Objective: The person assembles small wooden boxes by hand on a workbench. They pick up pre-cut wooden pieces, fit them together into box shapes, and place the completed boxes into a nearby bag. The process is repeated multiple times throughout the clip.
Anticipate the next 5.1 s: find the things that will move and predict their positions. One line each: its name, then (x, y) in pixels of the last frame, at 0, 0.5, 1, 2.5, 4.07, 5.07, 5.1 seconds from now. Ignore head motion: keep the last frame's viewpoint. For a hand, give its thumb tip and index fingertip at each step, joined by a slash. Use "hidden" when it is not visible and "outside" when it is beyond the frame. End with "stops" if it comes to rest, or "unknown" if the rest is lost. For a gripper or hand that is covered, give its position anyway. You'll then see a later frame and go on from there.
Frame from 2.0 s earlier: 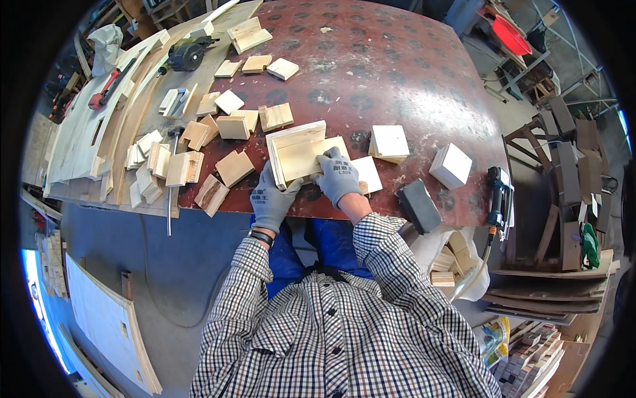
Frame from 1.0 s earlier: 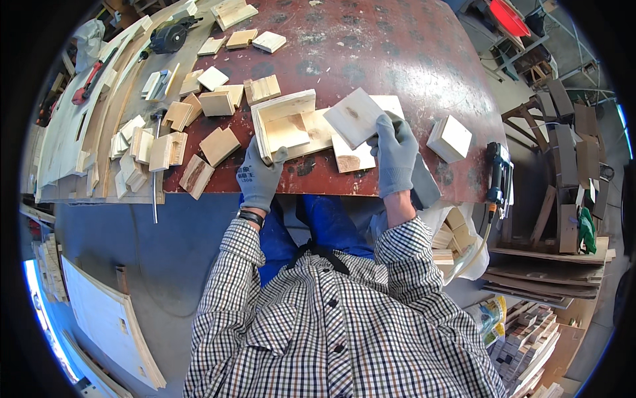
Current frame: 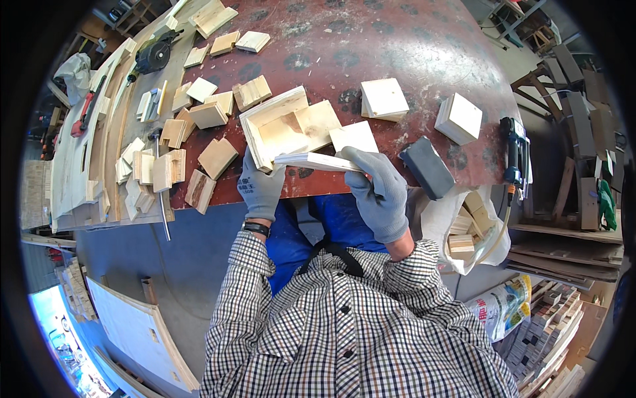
square plywood panel with knot: (318, 161) (340, 126) (293, 130) (259, 183) (285, 130) stops
left hand: (282, 162)/(253, 144) (287, 155)/(257, 140) (289, 153)/(259, 139) (285, 166)/(265, 148) (294, 155)/(259, 139) stops
right hand: (347, 177)/(348, 151) (360, 135)/(366, 120) (307, 132)/(317, 121) (311, 198)/(297, 156) (299, 148)/(309, 134) (305, 148)/(292, 125) (305, 148)/(292, 125)

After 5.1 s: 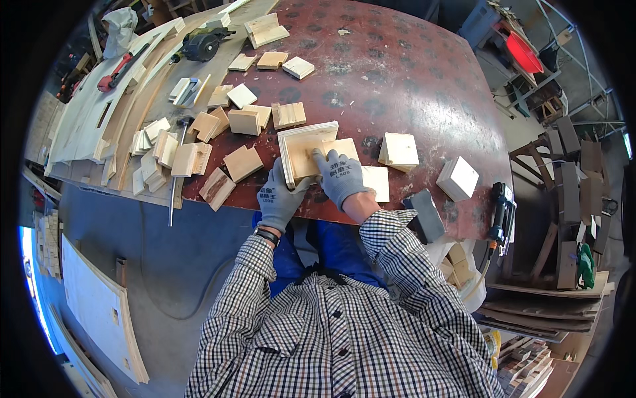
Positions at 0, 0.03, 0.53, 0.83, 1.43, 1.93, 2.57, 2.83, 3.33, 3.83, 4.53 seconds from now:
square plywood panel with knot: (304, 158) (304, 158) (306, 155) (306, 145) (309, 145) (349, 213) (327, 244) (325, 248) (325, 249) (319, 244) (309, 251)
left hand: (308, 180)/(284, 157) (308, 180)/(285, 156) (307, 178)/(284, 155) (304, 177)/(284, 155) (303, 178)/(282, 156) (278, 217)/(277, 191) (265, 204)/(321, 190) (261, 212)/(314, 195) (265, 215)/(319, 203) (241, 223)/(311, 210) (273, 245)/(292, 193)
right hand: (322, 177)/(316, 154) (322, 177)/(315, 154) (321, 170)/(315, 152) (318, 147)/(321, 136) (324, 151)/(329, 135) (370, 237)/(383, 206) (349, 269)/(358, 234) (349, 272)/(353, 234) (350, 268)/(354, 229) (350, 258)/(348, 214) (351, 277)/(340, 223)

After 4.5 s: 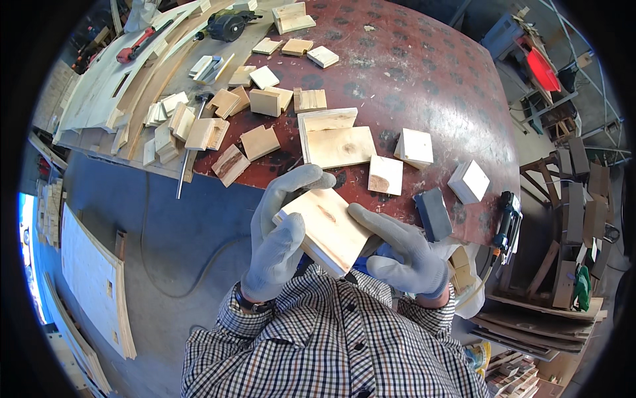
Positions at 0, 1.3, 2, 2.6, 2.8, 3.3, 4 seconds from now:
square plywood panel with knot: (326, 229) (353, 142) (345, 136) (326, 141) (326, 140) stops
left hand: (293, 217)/(314, 170) (316, 182)/(291, 148) (314, 165)/(296, 138) (313, 168)/(298, 139) (321, 167)/(301, 140) (318, 163)/(297, 133) (319, 163)/(295, 136)
right hand: (365, 261)/(358, 206) (361, 154)/(369, 143) (358, 145)/(369, 138) (339, 151)/(348, 147) (332, 152)/(343, 152) (331, 163)/(343, 149) (342, 160)/(343, 150)

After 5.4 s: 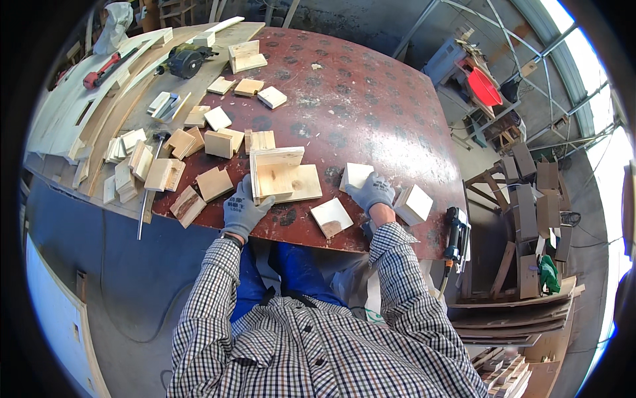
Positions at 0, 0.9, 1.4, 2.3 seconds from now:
small pale wooden square: (357, 177) (274, 182) (268, 179) (268, 180)
right hand: (348, 188)/(373, 177) (281, 196)/(283, 177) (278, 199)/(279, 175) (275, 198)/(285, 172)

